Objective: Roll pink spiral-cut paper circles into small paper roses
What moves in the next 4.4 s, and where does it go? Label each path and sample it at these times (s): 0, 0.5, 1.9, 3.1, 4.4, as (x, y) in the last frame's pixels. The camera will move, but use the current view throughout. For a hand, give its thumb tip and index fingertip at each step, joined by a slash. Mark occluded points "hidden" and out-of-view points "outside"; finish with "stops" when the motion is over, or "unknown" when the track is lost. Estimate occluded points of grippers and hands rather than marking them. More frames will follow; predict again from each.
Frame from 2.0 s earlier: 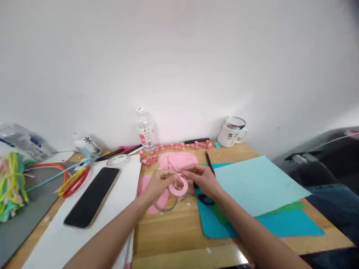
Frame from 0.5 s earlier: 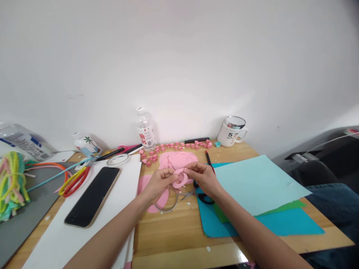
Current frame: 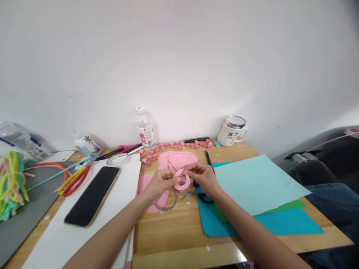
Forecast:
right hand: (185, 173)/(186, 171) (186, 172)/(185, 170) (184, 177)/(185, 173) (182, 181)/(184, 177) (184, 176)/(186, 167)

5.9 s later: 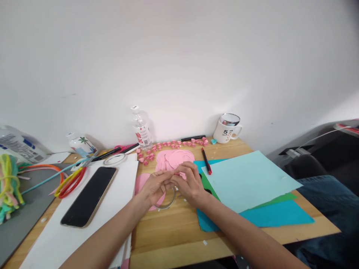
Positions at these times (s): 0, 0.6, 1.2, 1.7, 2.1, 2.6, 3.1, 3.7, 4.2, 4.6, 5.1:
right hand: (176, 178)/(172, 180) (179, 171)/(180, 174) (176, 176)/(176, 177) (177, 173)/(178, 177) (177, 172)/(175, 175) (176, 173)/(174, 175) (177, 172)/(174, 174) (178, 173)/(177, 172) stops

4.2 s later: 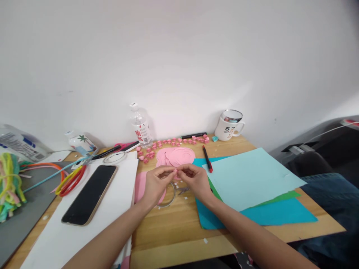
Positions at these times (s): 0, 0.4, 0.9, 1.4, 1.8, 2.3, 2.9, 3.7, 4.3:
pink spiral-cut paper: (177, 174) (176, 173) (177, 174) (176, 174) (175, 172) (175, 171) (175, 170) (174, 170) (167, 164)
left hand: (178, 173)/(178, 171) (177, 172)/(177, 169) (178, 174)/(178, 171) (176, 174)/(174, 163) (177, 174)/(175, 160) (178, 173)/(173, 159) (178, 173)/(175, 162) (176, 173)/(177, 166) (167, 166)/(167, 161)
right hand: (178, 173)/(177, 171) (178, 174)/(178, 172) (178, 173)/(178, 173) (177, 175)/(175, 174) (177, 174)/(176, 173) (177, 173)/(176, 171) (179, 172)/(179, 171) (177, 173)/(177, 172) (171, 191)/(168, 187)

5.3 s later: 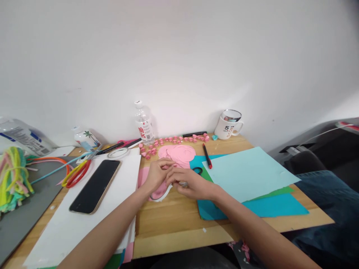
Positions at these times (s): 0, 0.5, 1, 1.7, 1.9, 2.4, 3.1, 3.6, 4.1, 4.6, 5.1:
pink spiral-cut paper: (173, 164) (171, 161) (168, 159) (167, 158) (167, 158) (170, 161) (174, 165) (173, 163) (176, 165) stops
black-handled scissors: (194, 175) (195, 182) (193, 176) (179, 187) (179, 187) (180, 188) (187, 182) (206, 192) stops
left hand: (175, 167)/(177, 165) (172, 164)/(174, 161) (169, 161)/(170, 157) (168, 161)/(168, 156) (168, 161)/(169, 156) (171, 163)/(172, 159) (174, 166)/(177, 163) (174, 165)/(176, 162) (178, 167)/(179, 164) stops
right hand: (178, 186)/(167, 190) (203, 182)/(191, 179) (200, 183)/(189, 169) (185, 191)/(171, 182) (185, 190)/(171, 182) (186, 193)/(173, 181) (197, 190)/(185, 176) (205, 182)/(199, 182) (195, 179)/(195, 181) (195, 179)/(195, 181) (193, 171)/(195, 176)

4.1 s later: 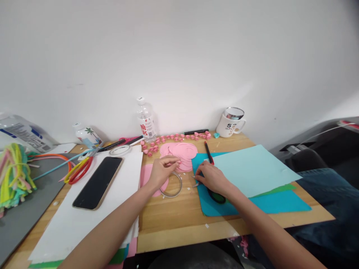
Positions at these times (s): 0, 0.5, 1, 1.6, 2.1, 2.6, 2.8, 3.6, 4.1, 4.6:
right hand: (197, 176)/(197, 177) (197, 176)/(197, 178) (195, 167)/(197, 173) (198, 172)/(197, 175) (195, 174)/(195, 179) (195, 174)/(196, 179) (194, 174)/(196, 179) (195, 170)/(195, 174) (190, 164)/(192, 168) (184, 165)/(183, 168)

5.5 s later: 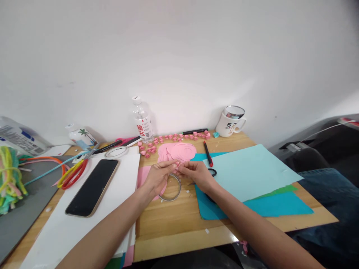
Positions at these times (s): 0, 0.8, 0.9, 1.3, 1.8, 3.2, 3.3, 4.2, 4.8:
right hand: (179, 168)/(179, 171) (183, 168)/(182, 166) (184, 167)/(182, 165) (183, 167)/(183, 163) (184, 168)/(182, 169) (185, 166)/(181, 168) (185, 166)/(181, 167) (183, 166)/(182, 166) (183, 168)/(179, 165)

